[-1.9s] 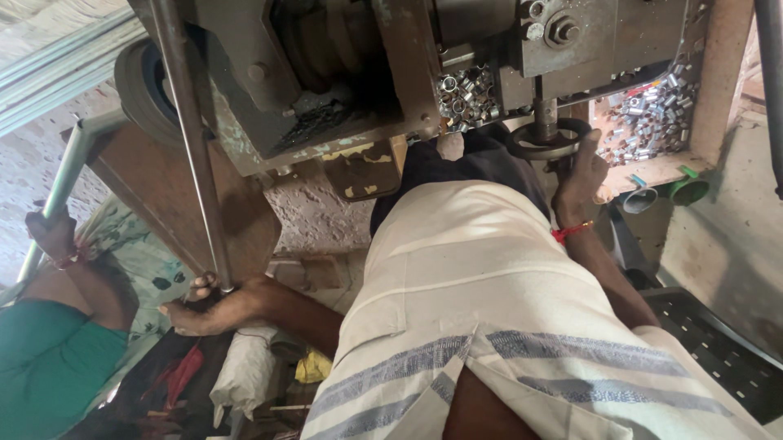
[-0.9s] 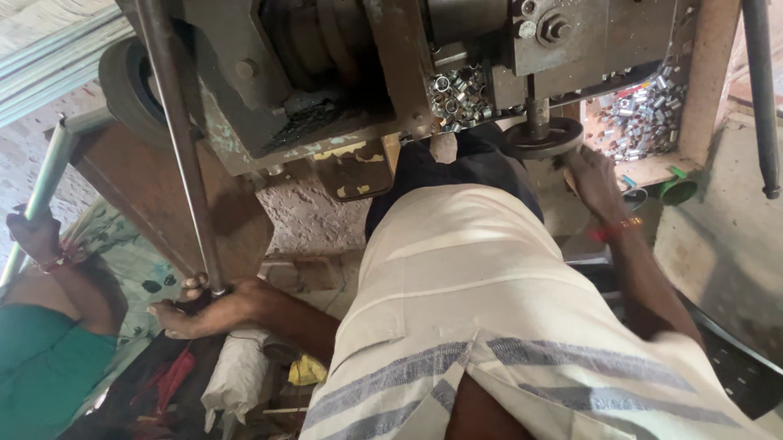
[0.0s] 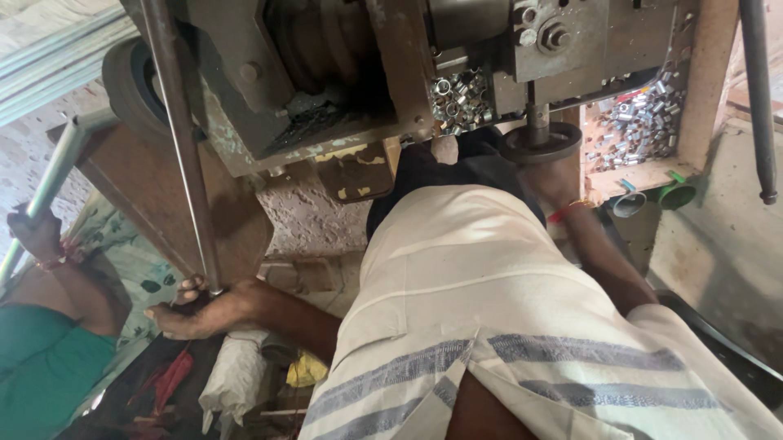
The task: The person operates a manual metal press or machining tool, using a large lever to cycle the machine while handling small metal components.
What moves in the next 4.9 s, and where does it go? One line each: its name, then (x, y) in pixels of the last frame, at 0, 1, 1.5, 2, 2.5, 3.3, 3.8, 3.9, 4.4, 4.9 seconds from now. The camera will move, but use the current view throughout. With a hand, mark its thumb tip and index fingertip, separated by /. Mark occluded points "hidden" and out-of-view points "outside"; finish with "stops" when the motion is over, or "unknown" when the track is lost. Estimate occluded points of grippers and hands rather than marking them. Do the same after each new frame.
long steel lever: (184, 147) (181, 146) (175, 150) (184, 154) (185, 156) (185, 160) (196, 165) (198, 162) (185, 163) (188, 162)
left hand: (157, 325)/(149, 301) (161, 324)/(156, 304) (162, 321)/(155, 303) (157, 323)/(155, 304) (156, 324)/(155, 305) (157, 319)/(148, 300) (181, 324)/(167, 303) (180, 325)/(165, 304) (153, 324)/(152, 301) (154, 325)/(149, 302)
right hand: (519, 156)/(521, 146) (522, 152)/(520, 154) (503, 168)/(504, 170) (531, 165)/(522, 154) (578, 139)/(544, 141) (500, 158)/(499, 146) (518, 148)/(513, 142) (525, 142)/(519, 138) (525, 150)/(517, 138) (600, 132)/(557, 133)

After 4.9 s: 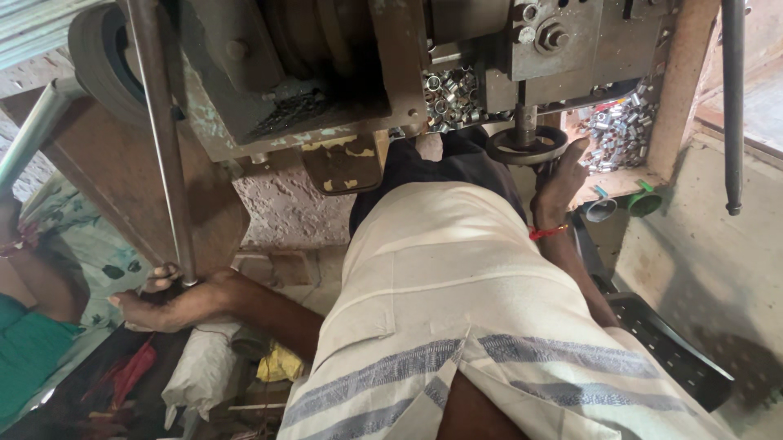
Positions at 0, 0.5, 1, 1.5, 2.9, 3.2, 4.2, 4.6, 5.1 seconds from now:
right hand: (587, 142)/(546, 140) (509, 158)/(507, 152) (498, 169)/(496, 170) (520, 167)/(514, 155) (509, 151)/(510, 147) (501, 168)/(499, 171) (555, 143)/(530, 149) (593, 137)/(556, 165) (509, 153)/(507, 148)

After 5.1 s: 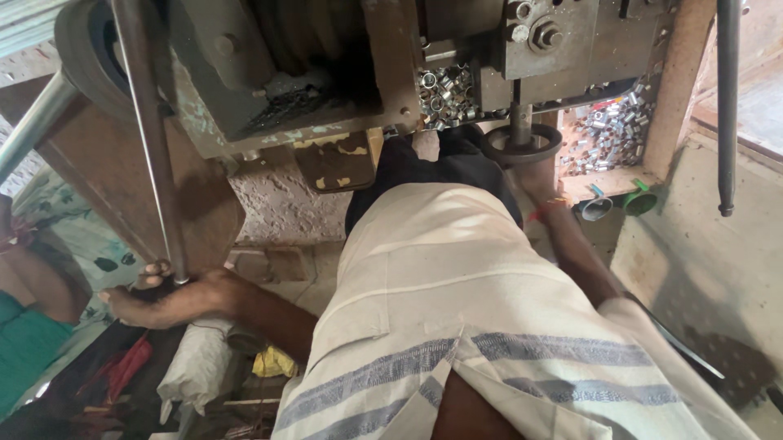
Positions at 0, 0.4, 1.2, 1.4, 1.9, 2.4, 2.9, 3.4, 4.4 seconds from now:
left hand: (117, 310)/(107, 284) (137, 307)/(129, 283) (114, 310)/(109, 286) (113, 308)/(115, 287) (115, 312)/(122, 292) (118, 310)/(117, 288) (124, 306)/(116, 295) (117, 307)/(120, 283) (117, 310)/(100, 279)
right hand: (506, 153)/(504, 148) (498, 151)/(502, 145) (515, 159)/(502, 165) (573, 144)/(534, 148) (578, 135)/(542, 161) (539, 159)/(533, 155) (490, 159)/(487, 153) (498, 160)/(493, 166) (495, 155)/(492, 146)

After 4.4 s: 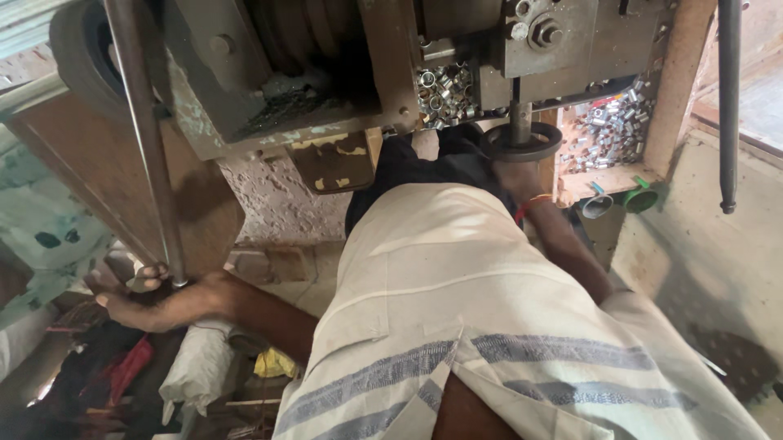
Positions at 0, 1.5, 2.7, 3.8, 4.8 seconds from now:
long steel lever: (149, 142) (164, 137) (143, 127) (167, 145) (149, 134)
left hand: (113, 310)/(96, 279) (159, 309)/(147, 283) (112, 309)/(87, 280) (121, 304)/(122, 281) (121, 306)/(99, 284)
right hand: (494, 153)/(492, 143) (492, 149)/(494, 139) (551, 151)/(556, 149) (515, 172)/(510, 166) (520, 154)/(504, 163)

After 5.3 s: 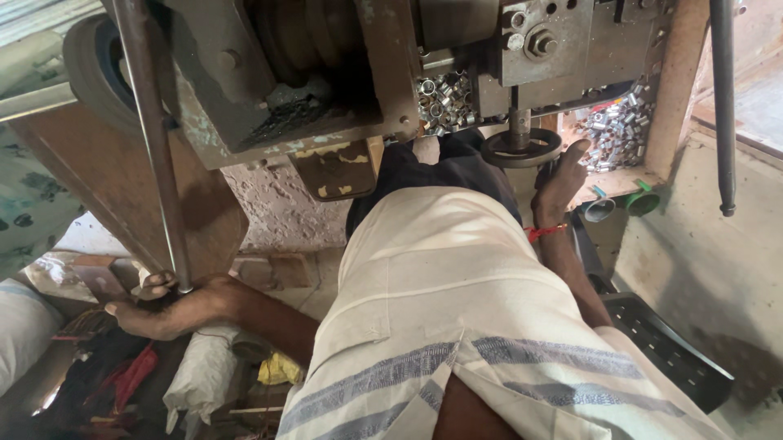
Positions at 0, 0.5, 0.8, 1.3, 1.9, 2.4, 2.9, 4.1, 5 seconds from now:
left hand: (118, 313)/(102, 286) (134, 306)/(110, 291) (152, 317)/(130, 296) (120, 309)/(104, 284) (124, 316)/(114, 290) (129, 313)/(114, 286) (154, 317)/(143, 293) (124, 312)/(115, 286) (154, 308)/(132, 305)
right hand: (590, 145)/(551, 175) (517, 156)/(513, 149) (499, 161)/(491, 150) (525, 167)/(518, 156) (581, 143)/(540, 143) (503, 166)/(502, 158) (493, 171)/(494, 157) (582, 143)/(540, 159) (490, 169)/(484, 161)

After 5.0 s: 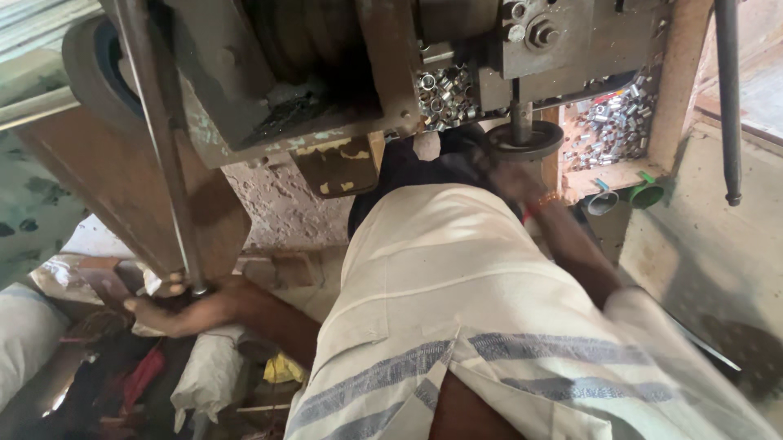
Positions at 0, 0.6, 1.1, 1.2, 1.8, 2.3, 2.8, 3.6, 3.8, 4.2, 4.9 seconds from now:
long steel lever: (164, 145) (173, 143) (182, 138) (182, 136) (179, 129) (172, 120) (168, 115) (171, 123) (169, 128) stops
left hand: (160, 309)/(138, 307) (137, 311)/(127, 288) (161, 292)/(142, 303) (181, 256)/(148, 295) (184, 259)/(125, 304) (170, 285)/(148, 302) (133, 313)/(145, 287) (133, 319)/(145, 294) stops
right hand: (492, 168)/(486, 160) (539, 157)/(529, 154) (577, 142)/(546, 136) (578, 143)/(556, 134) (534, 150)/(516, 156) (502, 153)/(492, 157) (504, 162)/(503, 161) (576, 141)/(560, 144) (589, 134)/(550, 165) (504, 152)/(503, 143) (495, 159)/(493, 160)

